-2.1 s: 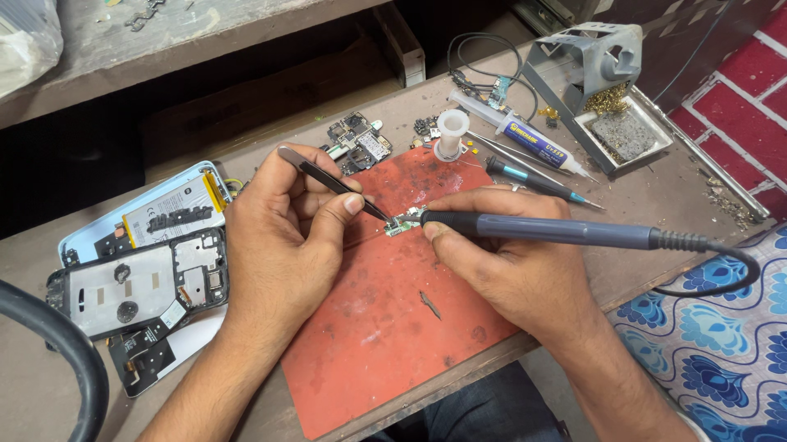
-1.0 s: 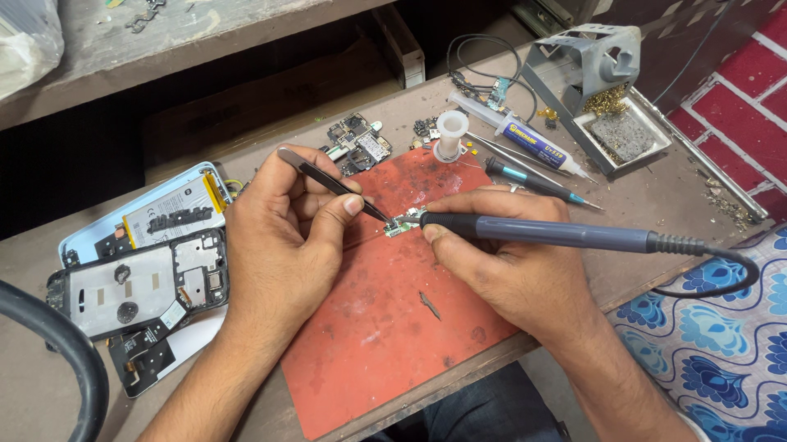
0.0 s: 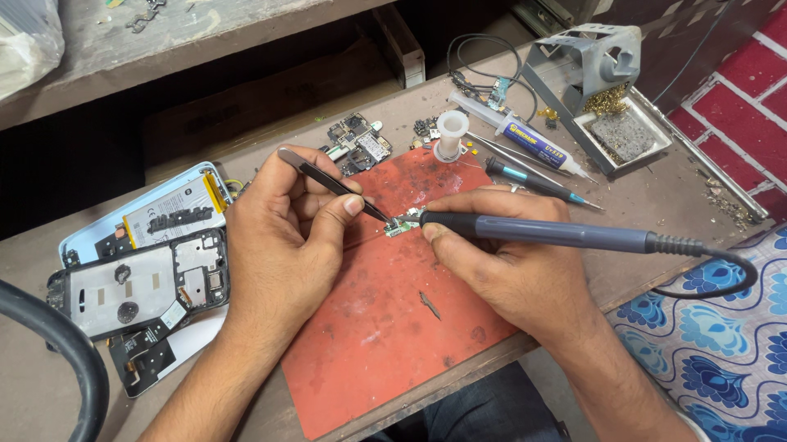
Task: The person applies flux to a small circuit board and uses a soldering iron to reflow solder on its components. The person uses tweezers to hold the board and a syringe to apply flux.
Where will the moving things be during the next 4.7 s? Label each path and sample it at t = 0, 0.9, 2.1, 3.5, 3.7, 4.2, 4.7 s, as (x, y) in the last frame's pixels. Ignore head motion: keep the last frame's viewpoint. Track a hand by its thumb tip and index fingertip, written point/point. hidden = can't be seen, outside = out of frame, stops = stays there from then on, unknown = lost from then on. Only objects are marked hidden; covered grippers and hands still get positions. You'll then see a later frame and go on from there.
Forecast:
blue-grey soldering iron: (547, 231) (597, 210) (625, 203) stops
metal tweezers: (334, 185) (334, 186) (424, 178) (370, 204) (374, 204) (381, 210) (357, 202)
small green circuit board: (409, 221) (409, 221) (442, 206) (401, 201) (405, 203) (408, 214) (399, 208)
left hand: (348, 199)/(334, 179) (346, 198)/(334, 181) (441, 208)/(421, 192) (397, 219)/(375, 199) (392, 219)/(381, 193) (410, 216)/(404, 183) (414, 228)/(372, 189)
right hand: (433, 232)/(431, 211) (474, 199)/(471, 184) (523, 165)/(518, 149) stops

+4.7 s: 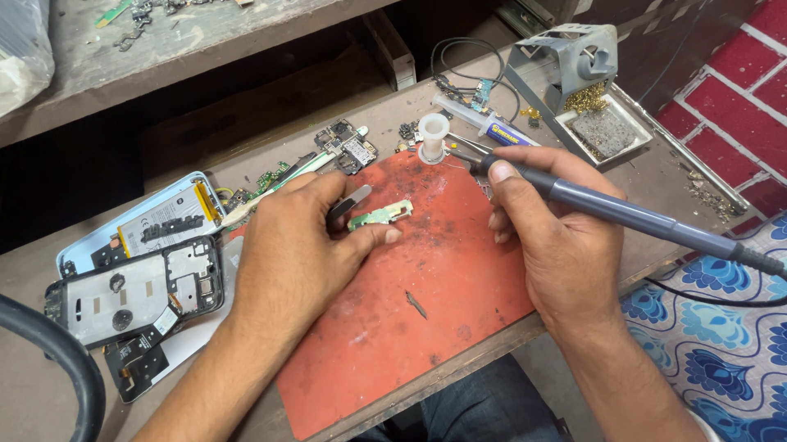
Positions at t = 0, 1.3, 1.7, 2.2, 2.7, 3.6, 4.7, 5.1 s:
blue-grey soldering iron: (600, 205) (632, 209) (653, 216) (662, 215) (716, 234) (707, 229) (674, 225) (581, 217)
metal tweezers: (337, 212) (426, 246) (403, 259) stops
flux syringe with blue label: (493, 128) (493, 128) (493, 128) (493, 128) (539, 156) (468, 180) (411, 141) (315, 145)
left hand: (395, 236)/(353, 199) (431, 253)/(442, 234) (443, 150)/(437, 141) (469, 115)/(477, 80) (525, 147)/(537, 145) (393, 203)/(438, 148) (441, 165)/(388, 4) (332, 164)/(209, 47)
right hand: (498, 170)/(495, 157) (544, 159)/(539, 140) (584, 152)/(576, 131) (611, 147)/(605, 120) (711, 163)/(712, 126) (696, 167)/(692, 129) (643, 160)/(634, 124) (484, 192)/(477, 170)

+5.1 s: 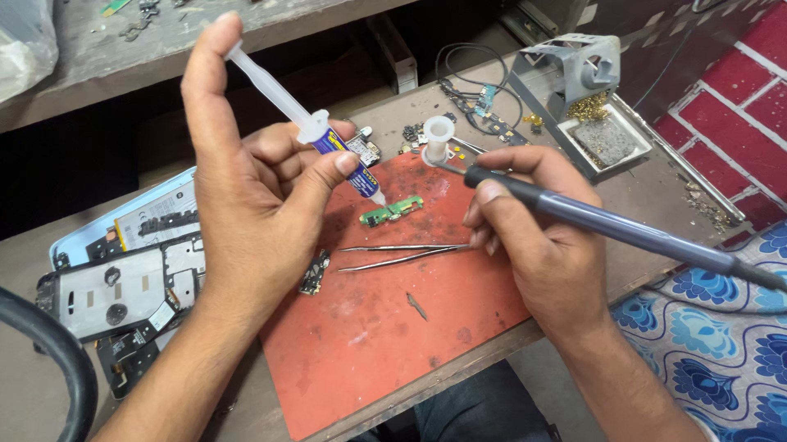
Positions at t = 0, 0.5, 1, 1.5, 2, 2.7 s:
blue-grey soldering iron: (588, 217) (546, 212) (551, 208) stops
left hand: (340, 157)/(221, 33) (331, 157)/(230, 60) (339, 153)/(246, 59) (341, 143)/(245, 49) (339, 135)/(242, 29) (322, 163)/(233, 74)
right hand: (491, 190)/(485, 168) (458, 190)/(454, 174) (463, 185)/(455, 172) stops

